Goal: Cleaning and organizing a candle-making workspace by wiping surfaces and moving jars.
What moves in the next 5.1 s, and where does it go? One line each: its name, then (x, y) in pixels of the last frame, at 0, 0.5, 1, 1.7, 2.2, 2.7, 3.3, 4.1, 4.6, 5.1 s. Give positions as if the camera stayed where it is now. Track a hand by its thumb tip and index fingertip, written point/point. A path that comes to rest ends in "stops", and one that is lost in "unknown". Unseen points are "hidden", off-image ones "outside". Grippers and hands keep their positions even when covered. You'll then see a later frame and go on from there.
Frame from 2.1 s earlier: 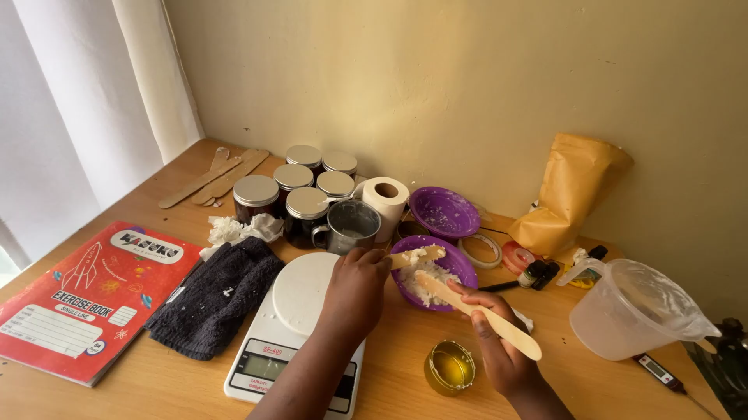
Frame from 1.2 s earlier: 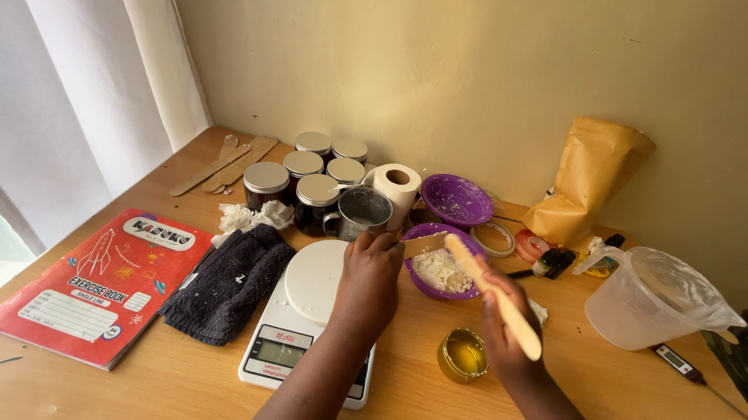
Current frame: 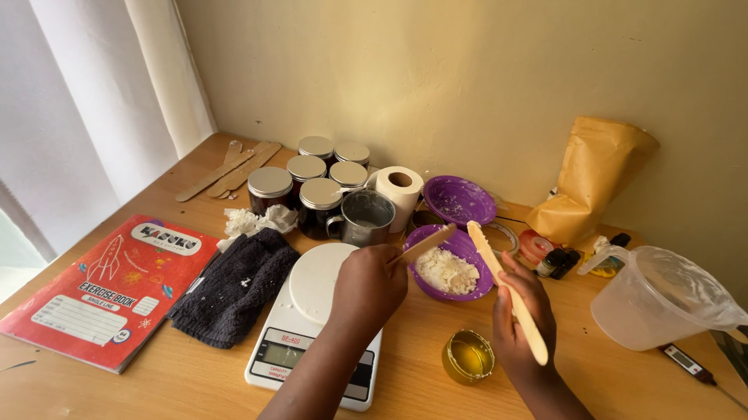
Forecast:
wooden craft stick: (418, 249) (418, 261) (442, 256) (450, 260) (450, 261) (438, 258) (434, 269) (418, 245) (421, 261) (410, 256)
wooden craft stick: (506, 291) (489, 289) (490, 296) (500, 295) (506, 298) (507, 305) (518, 277) (519, 294) (460, 297) (483, 286)
left hand: (395, 266)/(393, 281) (400, 262)/(398, 269) (406, 265)/(394, 274) (412, 275)/(407, 278) (410, 274)/(402, 276) (404, 274)/(405, 275) (413, 276)/(411, 288) (401, 251)/(404, 252) (407, 262)/(398, 283) (403, 264)/(395, 272)
right hand: (503, 291)/(501, 275) (484, 295)/(478, 276) (469, 302)/(468, 292) (494, 299)/(490, 297) (498, 302)/(496, 308) (499, 306)/(497, 312) (536, 282)/(519, 273) (526, 301)/(520, 297) (465, 322)/(449, 300) (486, 309)/(477, 283)

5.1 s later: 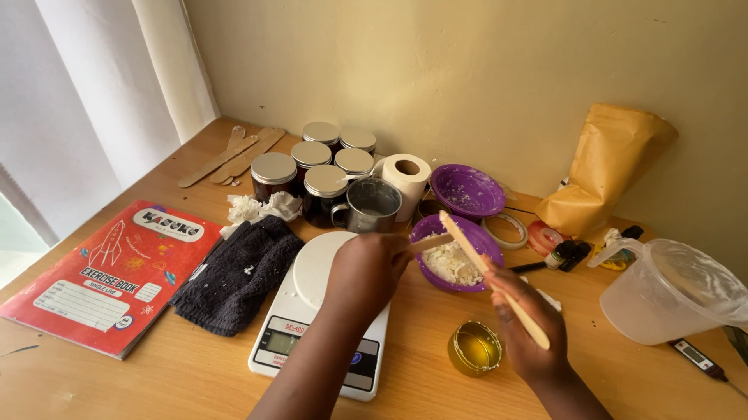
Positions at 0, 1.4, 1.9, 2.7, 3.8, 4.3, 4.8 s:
wooden craft stick: (417, 246) (424, 232) (431, 243) (455, 270) (438, 266) (422, 249) (434, 262)
wooden craft stick: (493, 279) (507, 270) (488, 295) (535, 276) (501, 274) (538, 265) (506, 286)
left hand: (410, 254)/(401, 262) (400, 243)/(402, 237) (408, 249)/(404, 264) (438, 272)/(427, 287) (424, 263)/(417, 272) (406, 250)/(404, 262) (416, 258)/(412, 273)
right hand: (497, 303)/(487, 275) (507, 283)/(498, 263) (485, 303)/(473, 284) (553, 267)/(552, 271) (497, 286)/(491, 271) (534, 279)/(538, 260) (505, 309)/(499, 306)

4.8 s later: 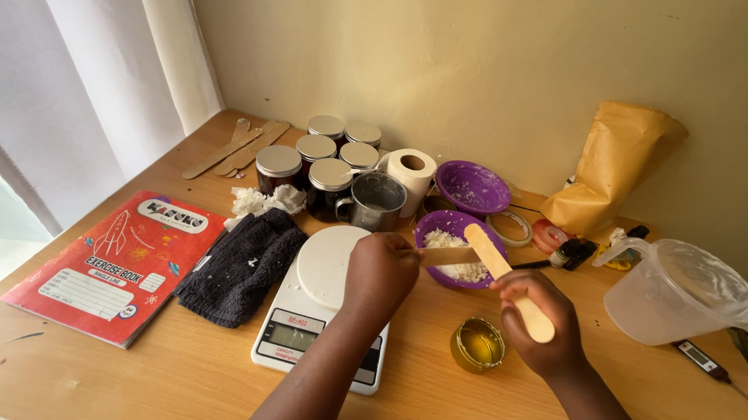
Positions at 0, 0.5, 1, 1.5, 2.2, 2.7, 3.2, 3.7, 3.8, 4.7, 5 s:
wooden craft stick: (437, 257) (428, 241) (405, 239) (405, 218) (409, 231) (408, 222) (395, 203) (412, 215) (408, 215) (411, 234) (405, 225)
wooden craft stick: (508, 281) (517, 274) (541, 265) (560, 268) (537, 266) (540, 266) (534, 260) (529, 265) (539, 263) (538, 270) (545, 260)
left hand: (419, 253)/(415, 267) (412, 247)/(409, 252) (403, 247)/(383, 211) (386, 204)/(389, 203) (389, 221)/(388, 223) (384, 213)/(384, 222) (369, 203)/(368, 203) (403, 221)/(402, 210) (405, 223)/(404, 210) (392, 223)/(389, 226) (381, 213)/(378, 225)
right hand: (507, 304)/(501, 300) (524, 292)/(523, 279) (558, 266)/(546, 259) (596, 267)/(590, 255) (559, 260)/(554, 250) (563, 265)/(559, 254) (557, 268)/(542, 251) (549, 263)/(529, 255) (556, 265)/(542, 253) (560, 267)/(556, 258) (576, 261)/(570, 253)

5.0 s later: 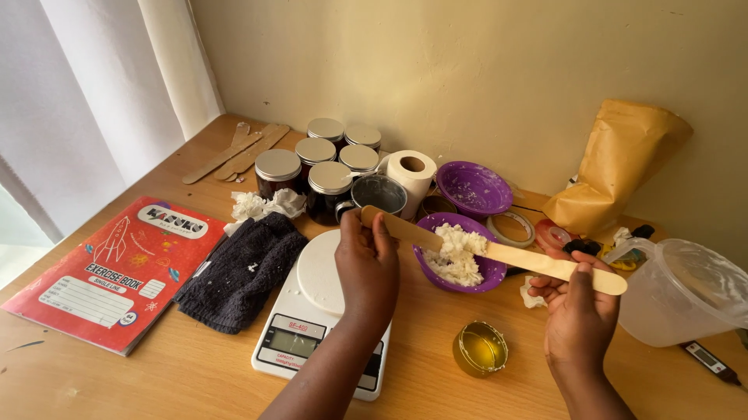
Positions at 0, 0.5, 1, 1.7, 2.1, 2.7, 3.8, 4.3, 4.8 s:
wooden craft stick: (404, 230) (411, 225) (413, 236) (395, 223) (394, 226) (411, 237) (407, 230) (394, 228) (376, 226)
wooden craft stick: (548, 265) (528, 264) (466, 287) (472, 286) (461, 287) (440, 281) (462, 285) (485, 276) (492, 275)
left hand: (379, 218)/(377, 230) (393, 222)/(389, 215) (392, 224)/(388, 239) (360, 213)/(356, 231) (356, 217)/(355, 228) (373, 223)/(370, 244) (373, 223)/(367, 217) (349, 228)/(340, 220) (328, 234)/(314, 226)
right hand: (580, 266)/(574, 257) (545, 289)/(534, 274) (455, 323)/(460, 323) (464, 319)/(464, 320) (456, 332)/(461, 337) (450, 337)/(446, 337) (473, 324)/(463, 306) (496, 314)/(485, 290) (500, 301)/(487, 291)

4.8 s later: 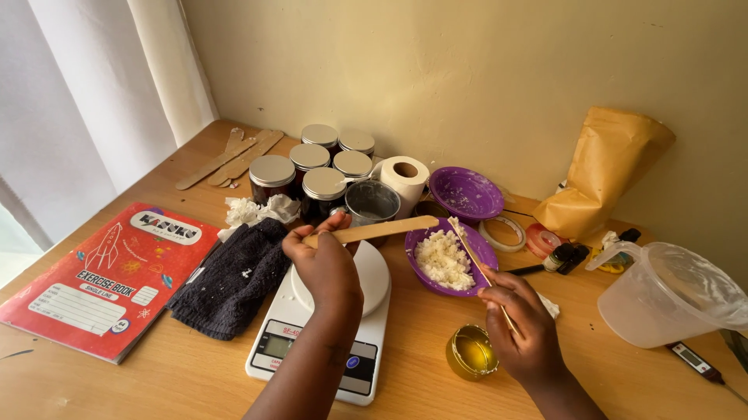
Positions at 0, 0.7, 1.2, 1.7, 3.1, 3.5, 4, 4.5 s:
wooden craft stick: (372, 231) (431, 251) (430, 248) (429, 251) (425, 250) (413, 243) stops
wooden craft stick: (485, 278) (479, 285) (480, 294) (486, 300) (490, 293) (507, 306) (477, 299) (500, 285)
left hand: (324, 239)/(310, 231) (397, 244)/(373, 241) (393, 246)/(372, 242) (392, 247)/(373, 243) (393, 235)/(388, 241) (388, 230)/(381, 242) (385, 232)/(378, 245) (380, 234)/(368, 244)
right hand: (492, 303)/(480, 294) (476, 313)/(466, 305) (483, 321)/(469, 313) (494, 326)/(479, 321) (495, 319)/(481, 316) (519, 332)/(502, 331) (500, 319)/(480, 310) (522, 295)/(505, 291)

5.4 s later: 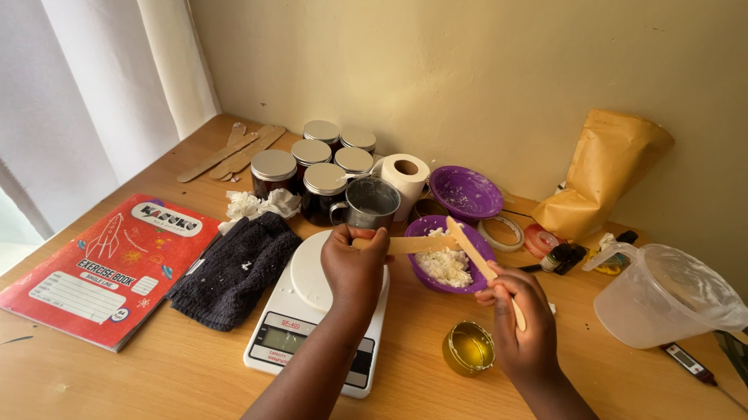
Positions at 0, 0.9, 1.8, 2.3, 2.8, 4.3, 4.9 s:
wooden craft stick: (409, 245) (393, 233) (416, 236) (418, 235) (418, 235) (415, 228) (450, 235)
wooden craft stick: (487, 273) (499, 268) (512, 265) (517, 263) (518, 266) (521, 255) (480, 263)
left hand: (384, 230)/(374, 240) (360, 219)/(349, 228) (410, 225)/(410, 225) (397, 214)/(400, 226) (390, 214)/(394, 230) (405, 226)/(408, 224) (401, 228)/(394, 227)
right hand: (504, 293)/(489, 285) (509, 289)/(500, 279) (532, 275)/(523, 259) (542, 275)/(530, 260) (541, 273)/(531, 261) (561, 265)/(575, 255) (523, 270)/(526, 278)

